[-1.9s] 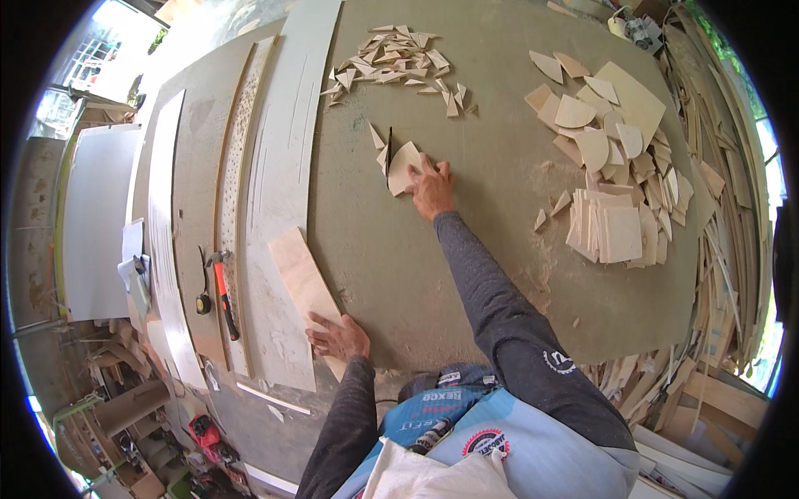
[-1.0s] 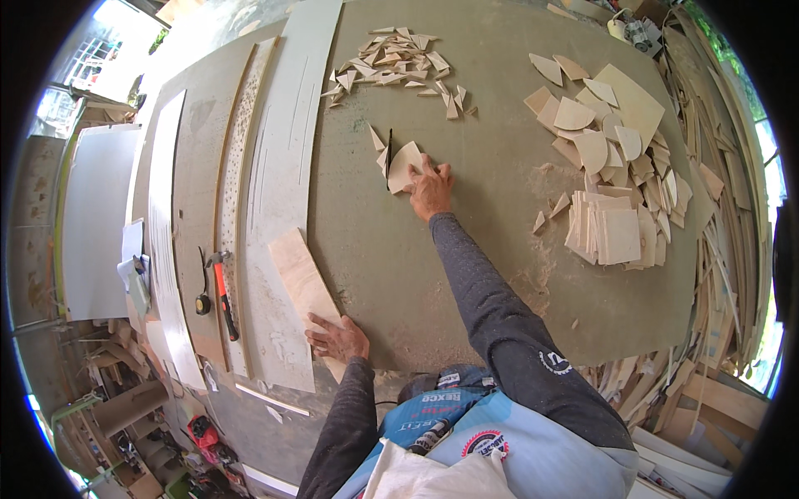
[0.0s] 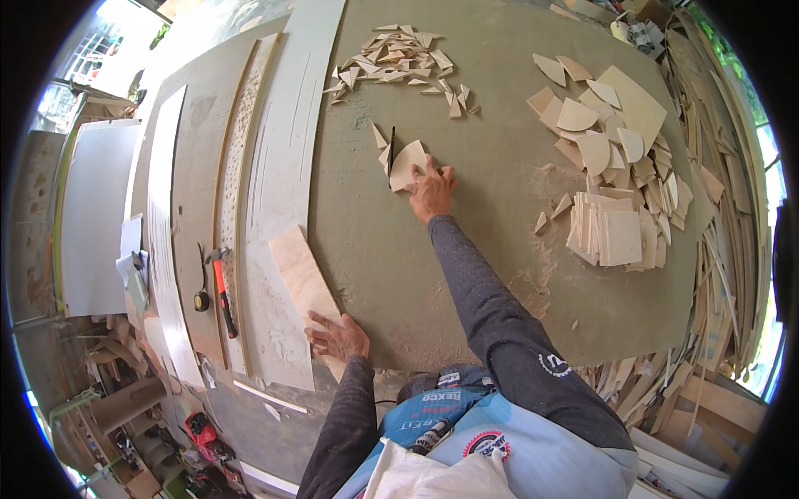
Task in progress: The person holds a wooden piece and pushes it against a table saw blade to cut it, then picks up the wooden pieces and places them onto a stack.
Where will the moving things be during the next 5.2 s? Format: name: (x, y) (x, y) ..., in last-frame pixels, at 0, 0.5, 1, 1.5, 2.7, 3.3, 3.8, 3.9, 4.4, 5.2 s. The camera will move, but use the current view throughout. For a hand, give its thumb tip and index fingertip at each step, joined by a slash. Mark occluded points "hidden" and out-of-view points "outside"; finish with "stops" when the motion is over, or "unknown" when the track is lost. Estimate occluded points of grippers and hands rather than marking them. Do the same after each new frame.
fan-shaped plywood piece: (406, 166) (407, 167) (407, 165) (408, 164) (410, 160) (410, 160) (411, 158) (411, 158) (485, 140) (506, 160)
right hand: (410, 190)/(411, 170) (410, 191)/(411, 172) (409, 189)/(412, 171) (409, 188)/(412, 169) (406, 184)/(416, 167) (405, 181)/(416, 167) (405, 179)/(417, 165) (404, 180)/(415, 166) (478, 157)/(487, 153) (504, 178)/(530, 144)

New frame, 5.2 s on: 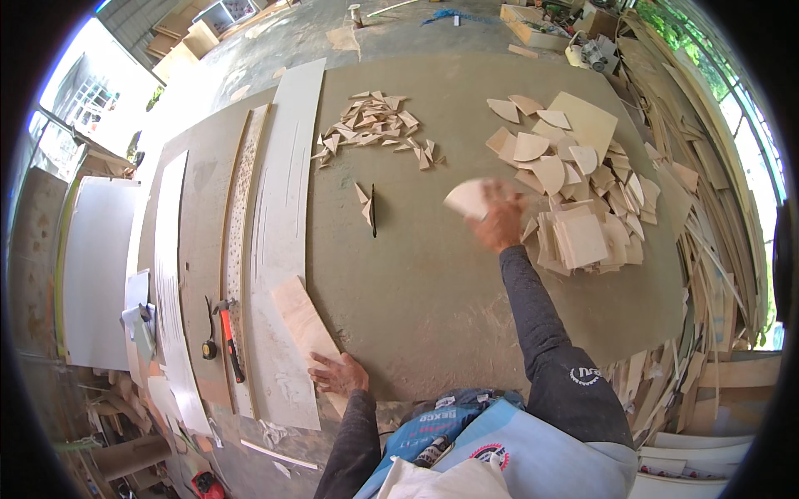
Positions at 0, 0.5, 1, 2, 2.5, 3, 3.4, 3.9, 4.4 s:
fan-shaped plywood piece: (469, 198) (517, 160) stops
long rectangular plywood board: (312, 339) (332, 335) (337, 268) (374, 288) (322, 441) (295, 399) (289, 332) (294, 328) (296, 330)
square plywood piece with a knot: hidden hidden hidden hidden hidden hidden (620, 249) (631, 255) (448, 290)
left hand: (343, 356)/(309, 354) (356, 358)/(330, 341) (353, 293)/(333, 271) (382, 320)/(371, 286) (334, 482)/(318, 448) (308, 450)/(282, 427) (310, 357)/(283, 347) (316, 346)/(288, 341) (319, 345)/(288, 341)
right hand: (471, 214)/(488, 180) (494, 321)/(502, 308) (516, 338)/(522, 331) (514, 332)/(515, 328) (525, 332)/(526, 328) (592, 298)/(601, 292) (601, 263)/(611, 215) (619, 266)/(631, 260) (441, 294)/(463, 295)

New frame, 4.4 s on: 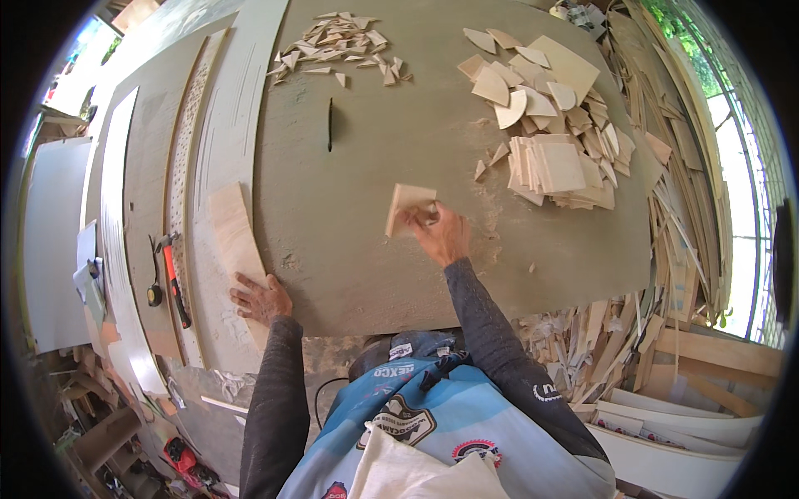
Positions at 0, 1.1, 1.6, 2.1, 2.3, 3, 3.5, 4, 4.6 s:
square plywood piece with a knot: (411, 210) (350, 169) (352, 166) stops
right hand: (403, 213)/(427, 217) (362, 191)/(360, 160) (364, 188)/(360, 155) stops

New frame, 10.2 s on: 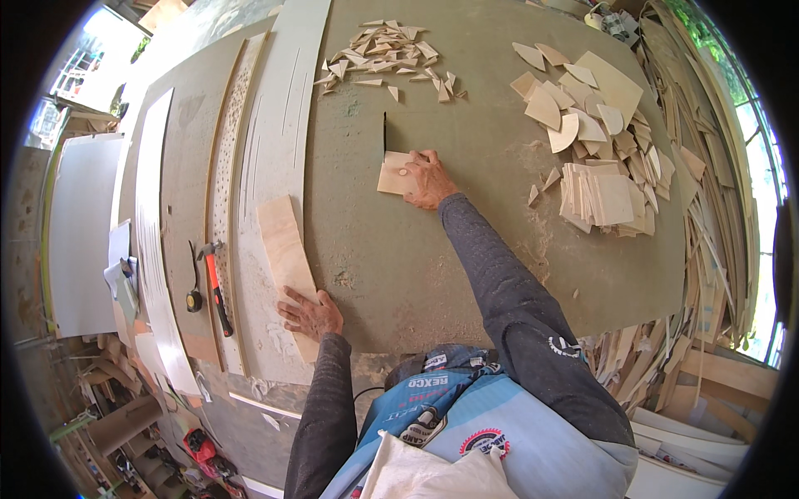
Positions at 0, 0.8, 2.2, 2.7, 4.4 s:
square plywood piece with a knot: (401, 173) (398, 172) (398, 168) (398, 166) (401, 157)
right hand: (408, 196)/(407, 171) (403, 193)/(404, 168) (403, 190)/(403, 161) (405, 190)/(407, 160) (410, 182)/(408, 150)

